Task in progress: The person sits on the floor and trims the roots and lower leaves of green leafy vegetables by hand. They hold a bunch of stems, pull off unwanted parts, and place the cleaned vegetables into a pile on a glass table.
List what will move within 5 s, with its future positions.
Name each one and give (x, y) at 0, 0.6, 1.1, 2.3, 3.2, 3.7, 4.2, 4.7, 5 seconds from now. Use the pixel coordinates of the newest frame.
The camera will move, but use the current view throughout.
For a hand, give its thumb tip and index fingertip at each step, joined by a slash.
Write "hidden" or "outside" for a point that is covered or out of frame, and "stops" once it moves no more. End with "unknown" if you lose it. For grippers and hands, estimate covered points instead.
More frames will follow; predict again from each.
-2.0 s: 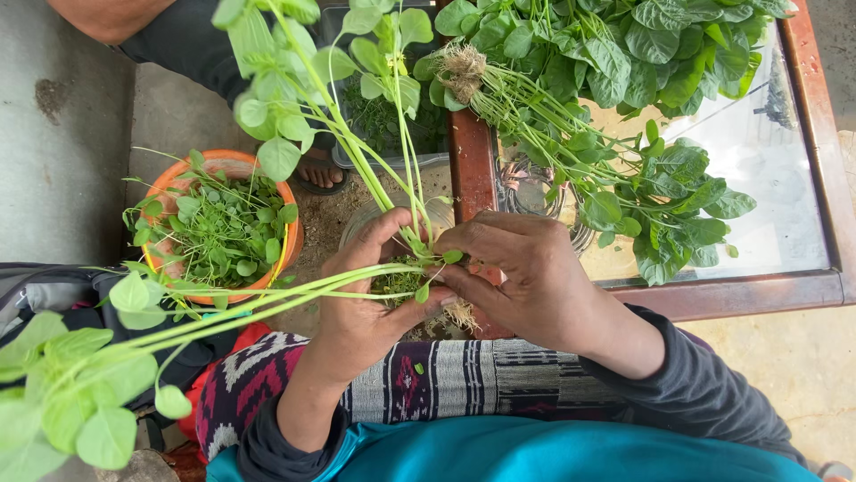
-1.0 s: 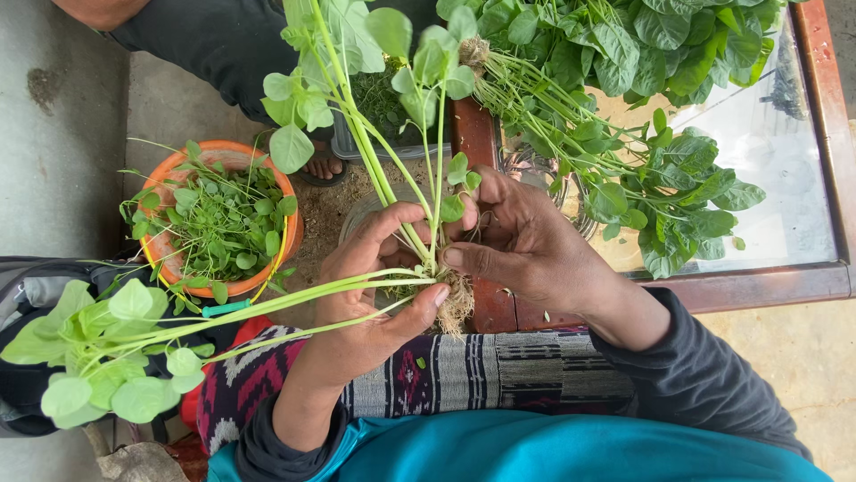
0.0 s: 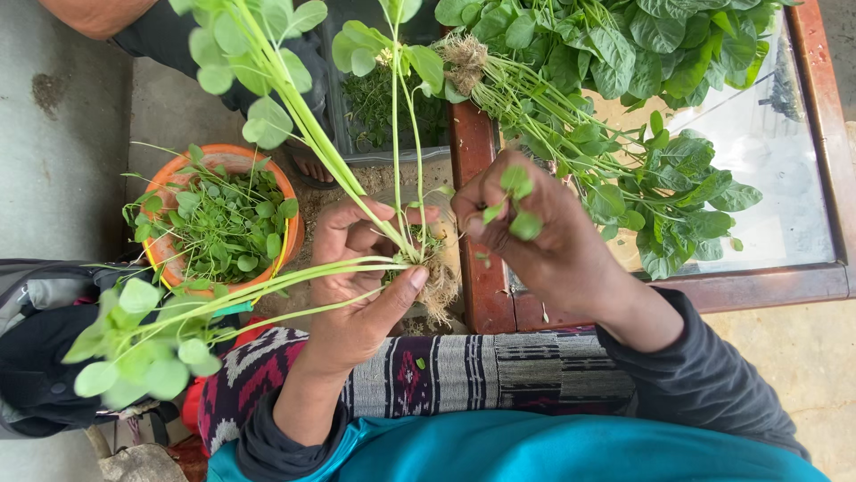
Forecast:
bunch of long-stemmed greens with roots: (361, 208) (361, 201) (375, 199) (347, 204) (371, 207) (307, 196) (331, 195) (362, 205) (348, 205)
small leafy sprig: (512, 205) (484, 241) (466, 264) hidden hidden hidden hidden hidden hidden
left hand: (423, 272)/(385, 213) (432, 268)/(405, 220) (437, 269)/(422, 220) (434, 263)/(397, 211) (455, 279)/(433, 208) (412, 264)/(340, 185) (422, 272)/(348, 184) (435, 275)/(385, 187) (430, 268)/(372, 181)
right hand: (469, 230)/(490, 215) (484, 240)/(460, 220) (460, 249)/(436, 194) (426, 246)/(406, 213) (448, 272)/(429, 259) (475, 193)/(459, 186) (452, 246)/(404, 221) (457, 185)/(463, 177) (485, 201)/(467, 183)

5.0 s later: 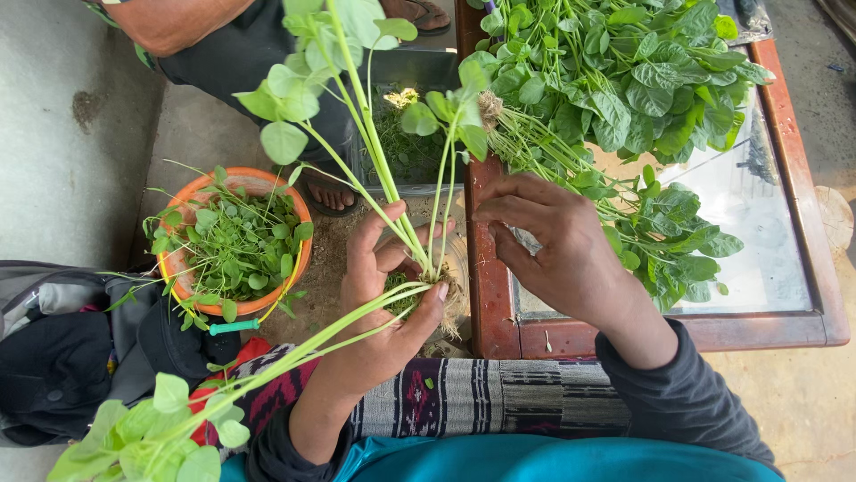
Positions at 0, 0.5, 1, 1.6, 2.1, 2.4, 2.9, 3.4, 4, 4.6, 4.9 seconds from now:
bunch of long-stemmed greens with roots: (374, 228) (405, 230) (396, 239) (367, 216) (372, 223) (364, 219) (385, 193) (341, 249) (277, 277) (266, 280) (256, 278)
left hand: (442, 291)/(400, 208) (457, 306)/(423, 206) (451, 292)/(401, 202) (426, 265)/(366, 182) (433, 270)/(370, 185) (429, 262)/(371, 182) (406, 239)/(431, 228) (389, 245)/(391, 219) (392, 258)/(393, 234) (386, 261)/(382, 234) (361, 249)/(353, 225)
right hand: (497, 234)/(483, 217) (455, 289)/(429, 256) (514, 219)/(511, 214) (465, 239)/(455, 218) (475, 234)/(469, 236) (473, 220)/(452, 215) (460, 239)/(449, 201) (474, 328)/(452, 256) (447, 290)/(439, 273) (478, 259)/(479, 251) (472, 278)/(468, 257)

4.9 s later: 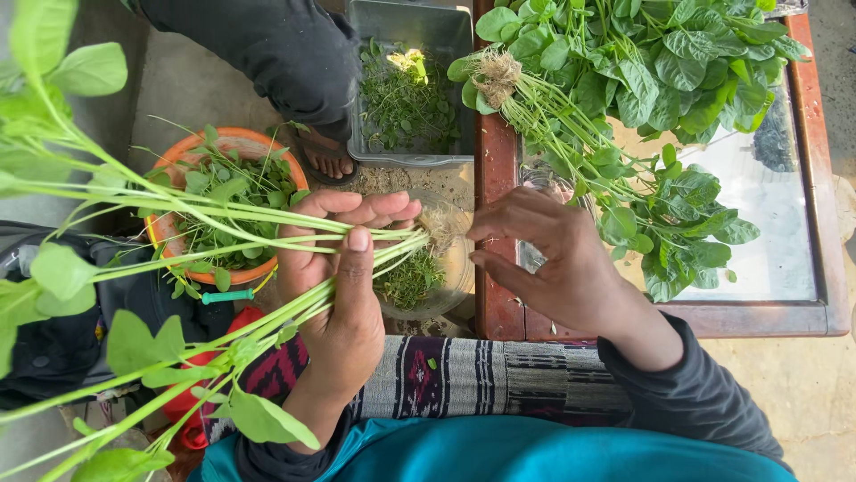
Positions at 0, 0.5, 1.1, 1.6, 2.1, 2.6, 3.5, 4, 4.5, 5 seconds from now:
bunch of long-stemmed greens with roots: (241, 261) (249, 265) (244, 265) (246, 262) (248, 259) (182, 281) (487, 150) (428, 135) (381, 135) (377, 135)
left hand: (360, 230)/(352, 201) (392, 245)/(391, 218) (379, 238)/(375, 214) (375, 235)/(371, 212) (404, 243)/(405, 223) (373, 242)/(381, 214) (458, 273)/(455, 217) (448, 264)/(442, 220) (433, 258)/(416, 235) (419, 251)/(423, 195)
right hand: (481, 261)/(478, 239) (446, 275)/(436, 260) (444, 266)/(436, 236) (464, 256)/(467, 245) (460, 252)/(463, 249) (439, 248)/(426, 236) (474, 248)/(478, 232) (469, 260)/(465, 237) (498, 236)/(487, 225) (437, 244)/(422, 212)

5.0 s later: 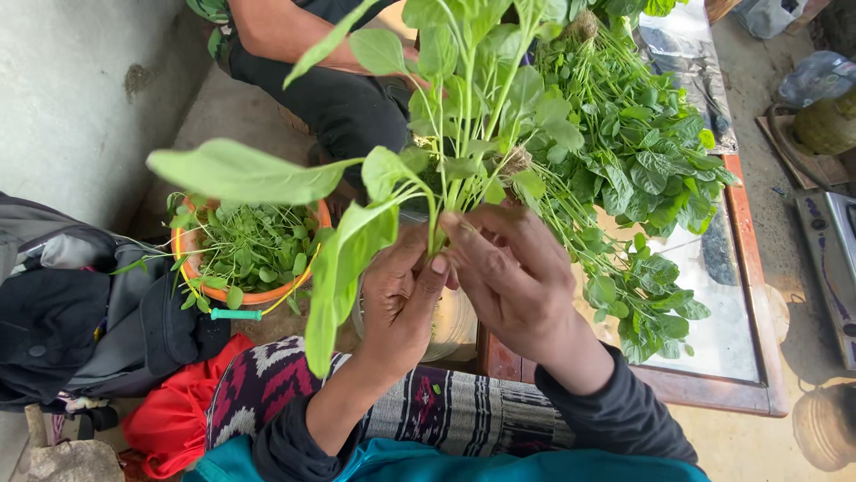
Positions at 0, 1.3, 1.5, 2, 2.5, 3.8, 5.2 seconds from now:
bunch of long-stemmed greens with roots: (435, 167) (497, 272) (486, 321) (352, 366) (399, 380) (466, 362) (415, 397)
left hand: (448, 258)/(455, 218) (445, 380)/(451, 362) (449, 408)/(448, 388) (371, 477)/(372, 437) outside/(400, 471) outside/(435, 466) outside
right hand: (462, 256)/(461, 223) (464, 384)/(481, 365) (471, 420)/(485, 419) (482, 348)/(486, 350) outside outside (486, 303)/(497, 274)

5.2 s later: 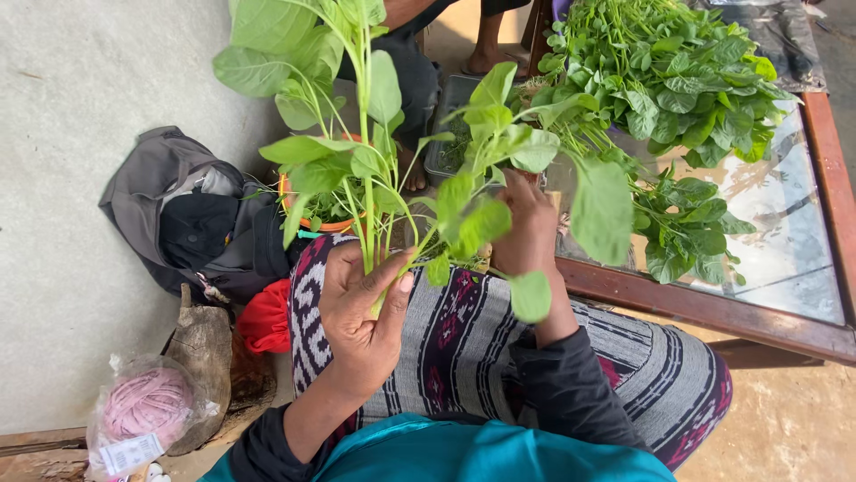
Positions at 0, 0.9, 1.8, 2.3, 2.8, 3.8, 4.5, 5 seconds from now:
bunch of long-stemmed greens with roots: (401, 187) (396, 174) (412, 186) (411, 195) (406, 192) (311, 169) (311, 180) (316, 174)
left hand: (409, 281)/(409, 256) (387, 287)/(374, 263) (389, 269)/(404, 254) (420, 293)/(418, 263) (400, 278)/(418, 262) (378, 206)/(384, 154) (423, 238)/(419, 186) (419, 241)/(411, 206)
right hand: (498, 206)/(502, 173) (485, 246)/(474, 239) (467, 264)/(459, 244) (455, 292)/(476, 249) (486, 277)/(489, 261) (464, 270)/(460, 250) (461, 262)/(453, 245) (460, 271)/(451, 247)

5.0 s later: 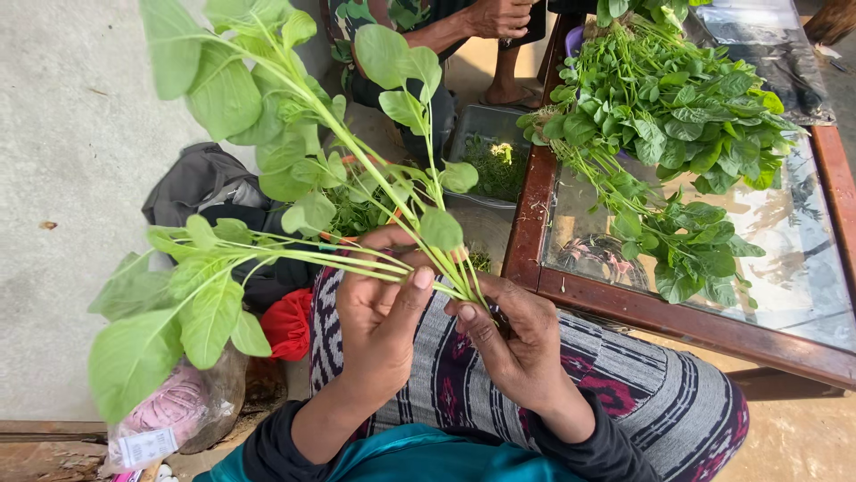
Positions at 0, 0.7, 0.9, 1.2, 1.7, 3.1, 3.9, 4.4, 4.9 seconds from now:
bunch of long-stemmed greens with roots: (328, 208) (391, 243) (468, 237) (523, 244) (502, 241) (420, 219) (338, 213) (319, 226) (315, 251)
left hand: (424, 278)/(418, 242) (453, 328)/(458, 288) (444, 330)/(453, 304) (429, 339)/(440, 290) (429, 329)/(441, 319) (411, 285)/(426, 268) (375, 245)/(376, 225) (397, 262)/(383, 231) (413, 282)/(394, 263)
right hand: (463, 307)/(456, 283) (450, 334)/(466, 289) (452, 320)/(449, 288) (455, 324)/(454, 301) (516, 289)/(532, 272) (547, 266)/(566, 254) (500, 303)/(495, 289) (454, 325)/(462, 308) (479, 305)/(480, 290)

